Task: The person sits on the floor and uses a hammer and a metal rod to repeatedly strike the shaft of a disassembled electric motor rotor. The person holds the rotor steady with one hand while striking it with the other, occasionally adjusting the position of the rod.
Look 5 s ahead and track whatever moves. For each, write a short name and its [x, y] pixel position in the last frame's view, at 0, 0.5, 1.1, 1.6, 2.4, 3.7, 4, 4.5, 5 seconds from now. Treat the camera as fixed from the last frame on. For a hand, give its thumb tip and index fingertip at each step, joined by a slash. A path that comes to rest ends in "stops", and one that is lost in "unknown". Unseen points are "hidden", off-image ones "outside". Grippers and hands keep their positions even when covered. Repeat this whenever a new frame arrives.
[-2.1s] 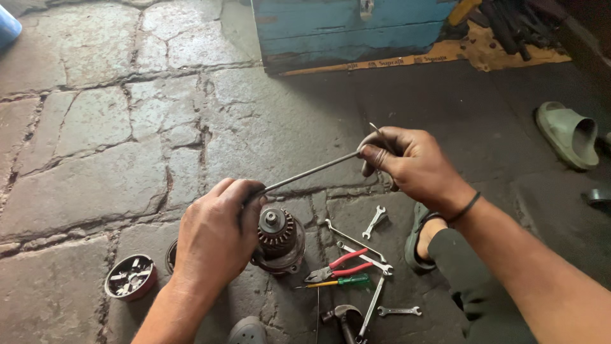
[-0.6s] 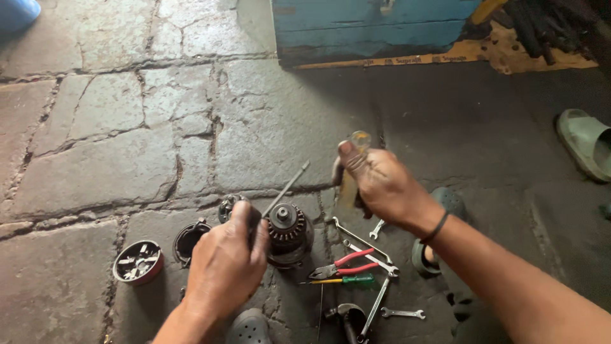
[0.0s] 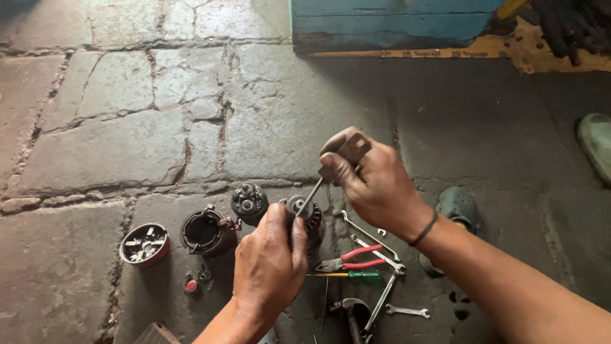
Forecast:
long thin metal rod: [309, 198] [301, 198] [304, 190] [320, 168] [309, 178] [304, 183] [301, 199] [295, 207] [296, 205]
flat rusty metal blade: [346, 157] [329, 167] [334, 145] [301, 197] [380, 129] [369, 146] [364, 155] [337, 160] [328, 163]
left hand: [299, 219]/[286, 223] [298, 212]/[285, 214] [299, 213]/[287, 217] [301, 211]/[289, 212] [292, 208]/[281, 210] [293, 201]/[284, 203] [283, 221]/[264, 225] [282, 228]/[270, 230] [287, 231]/[272, 237]
right hand: [322, 158]/[326, 158] [311, 186]/[311, 178] [316, 169]/[318, 166] [304, 196]/[299, 188] [360, 133]/[355, 145] [362, 149]/[356, 148] [351, 154]/[345, 152] [327, 168]/[322, 154] [314, 178]/[310, 171]

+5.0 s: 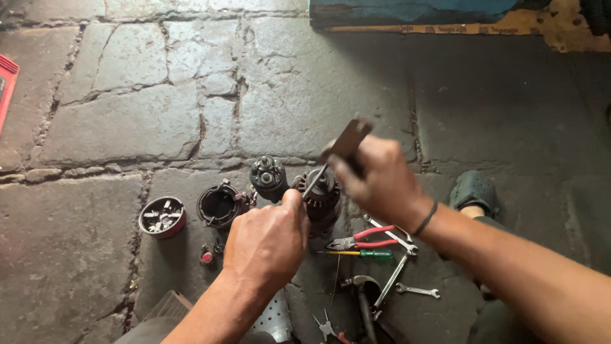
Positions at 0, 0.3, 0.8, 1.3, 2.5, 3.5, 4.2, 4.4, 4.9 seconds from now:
long thin metal rod: [313, 184] [313, 182] [306, 187] [317, 179] [307, 187] [304, 175] [309, 184] [318, 173] [312, 175]
flat rusty metal blade: [347, 141] [344, 138] [321, 173] [383, 130] [317, 173] [319, 169] [326, 168] [369, 119] [332, 203]
left hand: [303, 210]/[288, 216] [302, 212]/[288, 214] [301, 210]/[286, 213] [300, 210]/[283, 212] [304, 195]/[289, 207] [300, 199]/[290, 206] [304, 197]/[292, 212] stops
right hand: [333, 157]/[329, 149] [332, 155]/[331, 147] [319, 177]/[318, 169] [362, 148]/[352, 148] [320, 178]/[314, 167] [313, 182]/[318, 171] [321, 175]/[320, 167] [346, 139]/[350, 138] [335, 229]/[327, 219]

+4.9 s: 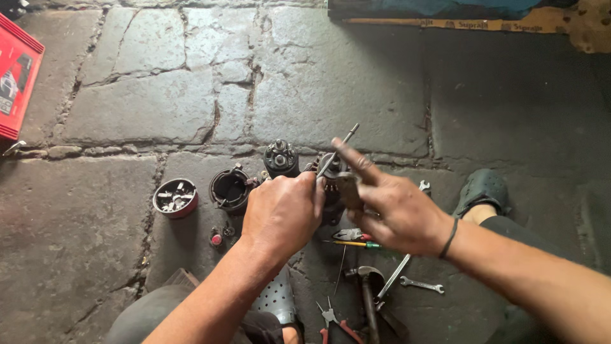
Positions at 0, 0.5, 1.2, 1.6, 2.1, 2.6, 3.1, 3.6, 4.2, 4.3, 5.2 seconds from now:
long thin metal rod: [329, 161] [335, 158] [327, 161] [327, 163] [332, 157] [334, 158] [333, 156] [330, 170] [334, 119] [335, 112] [338, 98]
flat rusty metal blade: [348, 189] [416, 130] [350, 142] [345, 150] [341, 162] [379, 120] [377, 118] [357, 144] [413, 112] [409, 114] [425, 141]
left hand: [321, 181]/[309, 194] [326, 182]/[310, 193] [324, 180]/[312, 193] [325, 179]/[311, 191] [326, 178]/[313, 189] [325, 180]/[315, 190] [326, 179]/[315, 188] [330, 179]/[318, 187] [347, 156]/[341, 163] [360, 154]/[353, 153] [354, 131]/[350, 154]
right hand: [350, 216]/[343, 205] [399, 147]/[390, 152] [345, 155]/[344, 146] [345, 153]/[346, 144] [339, 166]/[335, 156] [357, 144]/[357, 139] [354, 138]/[361, 137] [348, 155]/[347, 150] [413, 109]/[393, 126] [407, 113]/[385, 130] [420, 142]/[401, 164]

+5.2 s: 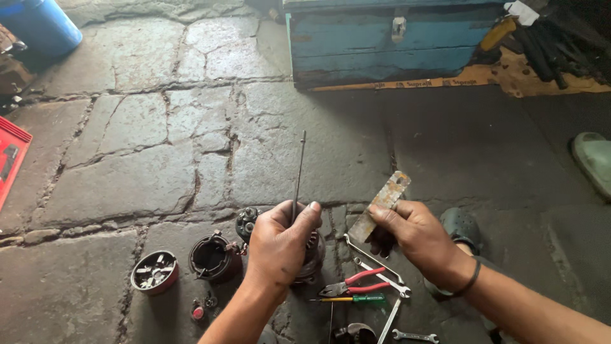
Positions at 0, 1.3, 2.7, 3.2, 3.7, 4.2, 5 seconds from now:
long thin metal rod: [299, 178] [304, 206] [305, 217] [303, 225] [301, 225] [308, 217] [316, 206]
flat rusty metal blade: [380, 206] [347, 181] [338, 177] [319, 207] [326, 191] [338, 182] [308, 231]
left hand: [316, 205]/[316, 225] [298, 230]/[289, 225] [298, 237]/[290, 249] [295, 243]/[291, 248] [296, 240]/[290, 248] [298, 238]/[290, 247] [299, 240]/[292, 244]
right hand: [376, 207]/[364, 228] [337, 192]/[333, 185] [321, 192]/[317, 188] [311, 212]/[307, 205] [315, 204]/[309, 200] [322, 197]/[317, 190] [306, 226]/[301, 217]

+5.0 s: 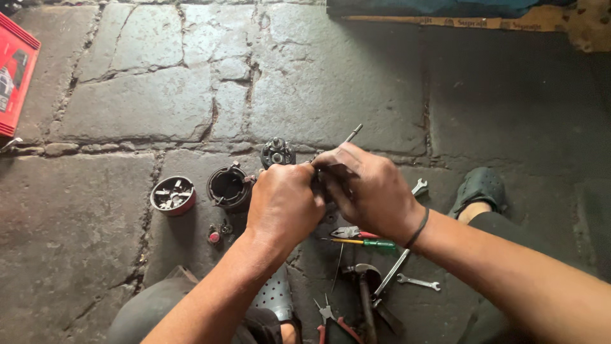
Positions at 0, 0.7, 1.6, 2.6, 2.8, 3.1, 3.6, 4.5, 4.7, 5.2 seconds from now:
long thin metal rod: [344, 143] [324, 163] [329, 157] [321, 168] [321, 169] [332, 154] [317, 170] [332, 155] [320, 169] [333, 154]
flat rusty metal blade: [334, 169] [348, 145] [373, 108] [347, 142] [337, 154] [366, 120] [340, 152] [377, 106] [345, 142] [379, 99]
right hand: [332, 164]/[328, 153] [339, 154]/[333, 146] [348, 131]/[346, 126] [332, 163]/[329, 152] [333, 172]/[337, 162] [346, 135]/[345, 127] [332, 163]/[324, 152] [351, 132]/[346, 127] [333, 159]/[327, 150] [351, 128]/[348, 124]

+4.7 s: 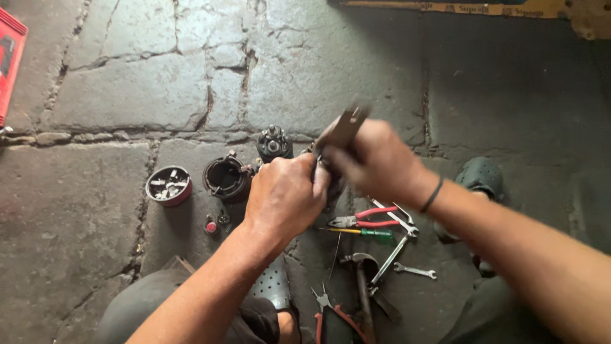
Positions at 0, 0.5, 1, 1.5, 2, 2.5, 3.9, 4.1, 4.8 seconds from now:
long thin metal rod: [319, 159] [331, 144] [318, 158] [327, 144] [327, 149] [319, 160] [323, 157] [332, 145] [329, 143]
flat rusty metal blade: [344, 131] [378, 86] [335, 146] [370, 90] [353, 117] [342, 135] [350, 123] [370, 102] [357, 109]
left hand: [323, 165]/[310, 175] [325, 163]/[312, 174] [323, 163]/[311, 173] [324, 165]/[310, 177] [326, 167]/[310, 179] [326, 164]/[308, 185] [322, 166]/[307, 163] [324, 164]/[308, 165] [323, 160]/[308, 169]
right hand: [332, 149]/[326, 139] [350, 116]/[347, 112] [329, 151]/[328, 143] [344, 120]/[343, 116] [342, 134]/[341, 125] [332, 151]/[329, 141] [335, 144]/[333, 136] [346, 127]/[346, 121] [342, 127]/[343, 121]

